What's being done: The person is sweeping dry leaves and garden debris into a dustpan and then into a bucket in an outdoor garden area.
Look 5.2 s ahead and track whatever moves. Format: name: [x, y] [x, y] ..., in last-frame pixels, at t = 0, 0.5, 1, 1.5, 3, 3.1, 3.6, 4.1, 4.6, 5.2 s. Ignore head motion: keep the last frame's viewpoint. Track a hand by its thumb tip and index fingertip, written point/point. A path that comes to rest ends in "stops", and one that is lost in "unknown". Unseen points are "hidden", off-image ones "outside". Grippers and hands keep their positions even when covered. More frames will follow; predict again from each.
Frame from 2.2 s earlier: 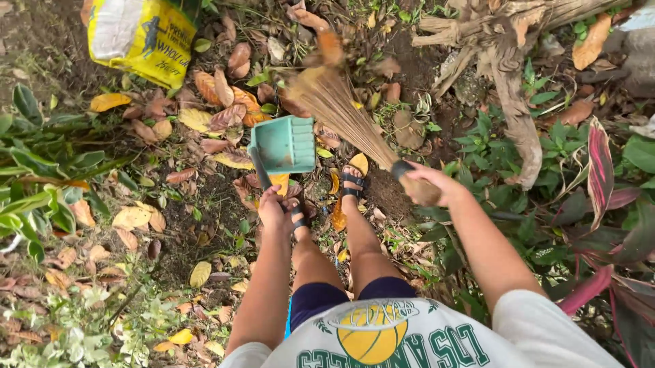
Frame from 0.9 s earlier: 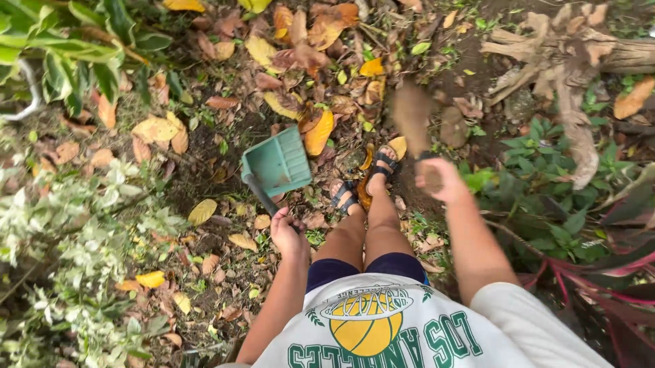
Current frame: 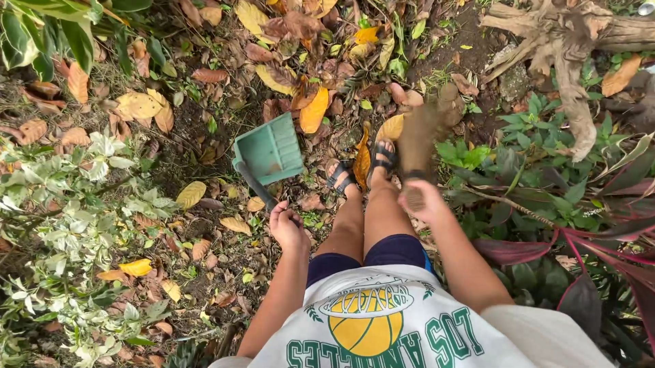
brown stick broom: [418, 153] [373, 108] [404, 34] outside outside outside outside outside [230, 45] [228, 63]
green dustpan with black handle: [268, 154] [264, 152] [299, 92] [339, 69] [326, 53] [325, 54] [290, 65] [232, 109] [197, 124] [191, 130]
left hand: [287, 210]/[285, 204] [288, 199]/[287, 193] [328, 150]/[324, 143] [361, 113]/[357, 106] [361, 93]/[352, 89] [358, 94]/[349, 90] [331, 118]/[323, 114] [268, 151]/[260, 148] [233, 165]/[227, 159] [222, 177]/[215, 171]
right hand: [412, 181]/[410, 185] [449, 189]/[434, 168] [417, 72]/[412, 74] [522, 12]/outside outside outside [391, 41]/[386, 50] outside [309, 72]/[304, 63] [259, 99]/[269, 80]

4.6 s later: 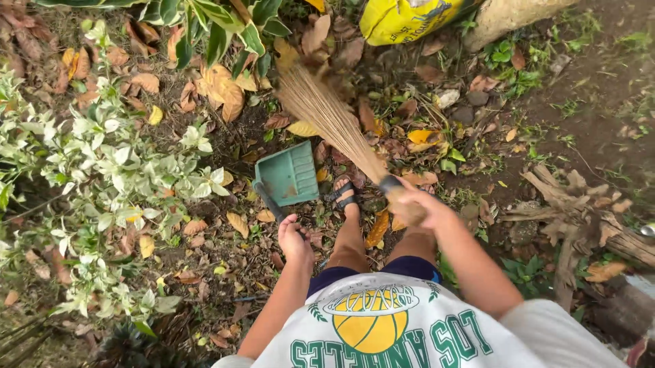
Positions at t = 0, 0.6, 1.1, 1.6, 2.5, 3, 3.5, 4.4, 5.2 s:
brown stick broom: [348, 138] [336, 146] [465, 180] [353, 207] [420, 248] [440, 233] [416, 236] [356, 232] [402, 176]
green dustpan with black handle: [286, 177] [277, 176] [293, 175] [301, 207] [336, 261] [332, 247] [312, 234] [301, 197] [313, 203]
left hand: [297, 223]/[294, 217] [281, 227]/[278, 219] [289, 223]/[288, 215] [309, 246]/[306, 238] [337, 302]/[333, 296] [327, 301]/[323, 295] [297, 268]/[296, 269] [287, 205]/[289, 204] [312, 217]/[315, 217]
right hand: [400, 200]/[394, 178] [348, 191]/[357, 170] [464, 239]/[464, 227] [407, 269]/[395, 241] [443, 310]/[443, 288] [436, 272]/[432, 261] [447, 302]/[445, 275] [377, 297]/[381, 262] [421, 220]/[424, 196]

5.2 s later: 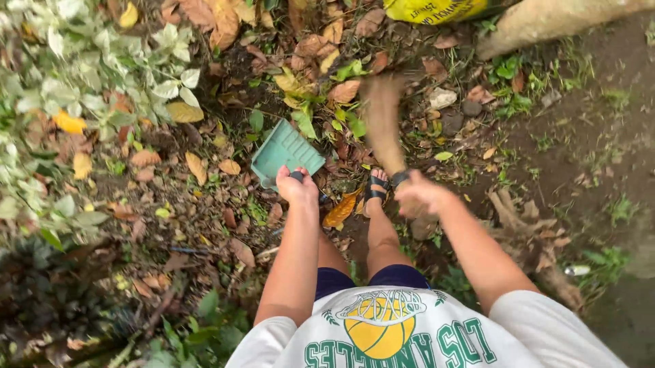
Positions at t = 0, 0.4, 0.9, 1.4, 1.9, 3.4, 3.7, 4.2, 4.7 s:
brown stick broom: [389, 148] [369, 184] [383, 201] [435, 123] [373, 165] [337, 166] [314, 233] [328, 180] [362, 212]
green dustpan with black handle: [287, 153] [293, 153] [283, 161] [290, 167] [287, 170] [252, 200] [253, 210] [252, 212] [245, 209]
left hand: [282, 169]/[285, 169] [275, 171]/[277, 173] [282, 174]/[284, 174] [285, 190]/[285, 193] [288, 208]/[288, 209] [270, 230]/[272, 232] [266, 238]/[267, 241] [269, 246]/[271, 247] [264, 262]/[262, 265]
right hand: [397, 197]/[404, 176] [405, 240]/[397, 211] [447, 255]/[428, 224] [468, 183]/[468, 150] [397, 211]/[395, 200] [351, 214]/[354, 206] [354, 275]/[349, 262] [346, 227]/[351, 211] [402, 265]/[401, 251]

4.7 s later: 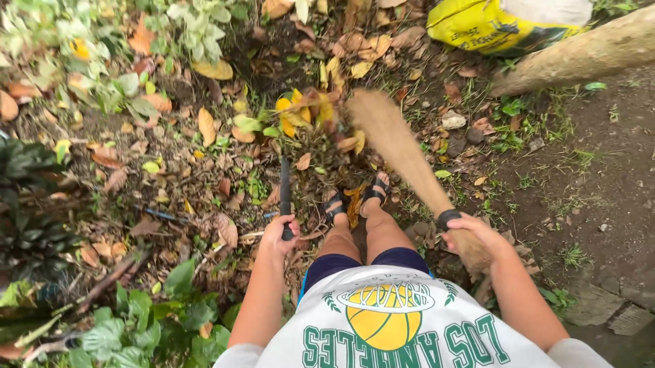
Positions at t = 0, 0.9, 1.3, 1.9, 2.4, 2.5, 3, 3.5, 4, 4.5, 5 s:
brown stick broom: [414, 174] [624, 37] outside outside outside outside outside outside outside outside outside
green dustpan with black handle: [287, 158] [424, 6] outside outside outside outside outside outside outside outside outside
left hand: [292, 215]/[289, 218] [381, 72]/[376, 78] outside outside outside outside outside outside outside outside outside
right hand: [449, 224]/[442, 217] [602, 104]/[571, 97] outside outside outside outside outside outside outside outside outside

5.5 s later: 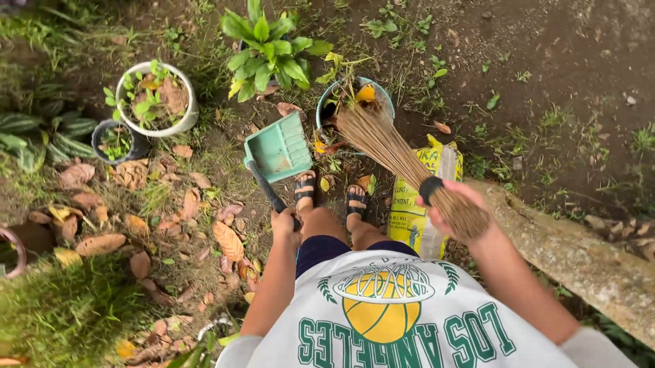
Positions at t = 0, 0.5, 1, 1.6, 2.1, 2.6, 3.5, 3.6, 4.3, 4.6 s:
brown stick broom: [404, 166] [343, 128] [367, 157] [345, 146] [348, 147] [353, 144] [325, 219] [312, 228] [228, 128] [265, 162]
green dustpan with black handle: [277, 151] [265, 136] [271, 134] [266, 131] [277, 134] [274, 130] [265, 168] [253, 178] [205, 181] [203, 170]
left hand: [293, 208]/[286, 202] [269, 198]/[262, 197] [259, 185]/[256, 186] [256, 181]/[251, 181] [263, 184]/[260, 182] [260, 177]/[258, 179] [248, 218]/[247, 219] [240, 230]/[238, 231] [186, 243]/[185, 246] [177, 233]/[175, 234]
right hand: [448, 182]/[425, 187] [344, 125]/[342, 136] [394, 179]/[376, 181] [347, 182]/[353, 173] [356, 163]/[346, 173] [371, 154]/[354, 162] [343, 298]/[349, 260] [333, 296]/[339, 259] [229, 153]/[236, 139] [263, 177]/[260, 181]

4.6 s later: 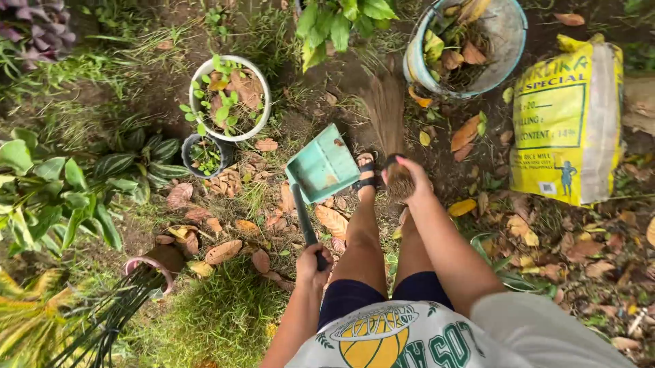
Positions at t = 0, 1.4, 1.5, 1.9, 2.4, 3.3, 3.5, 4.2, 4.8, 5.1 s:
brown stick broom: [392, 138] [338, 124] [336, 121] [429, 173] [523, 238] [541, 207] [479, 187] [499, 239] [463, 242] [391, 221]
green dustpan with black handle: [321, 168] [305, 159] [307, 156] [339, 145] [394, 137] [413, 148] [413, 146] [373, 186] [344, 192] [339, 196]
left hand: [320, 243]/[317, 245] [305, 227]/[300, 214] [306, 229]/[302, 216] [318, 222]/[313, 208] [377, 172]/[372, 163] [403, 157]/[399, 154] [399, 159]/[396, 153] [346, 220]/[347, 211] [327, 224]/[319, 213] [322, 228]/[318, 216]
right hand: [397, 158]/[390, 163] [324, 146]/[327, 145] [331, 148]/[333, 144] [435, 198]/[428, 198] [529, 291]/[520, 275] [534, 256]/[534, 240] [475, 237]/[469, 220] [488, 276]/[489, 260] [470, 291]/[468, 271] [402, 278]/[400, 262]

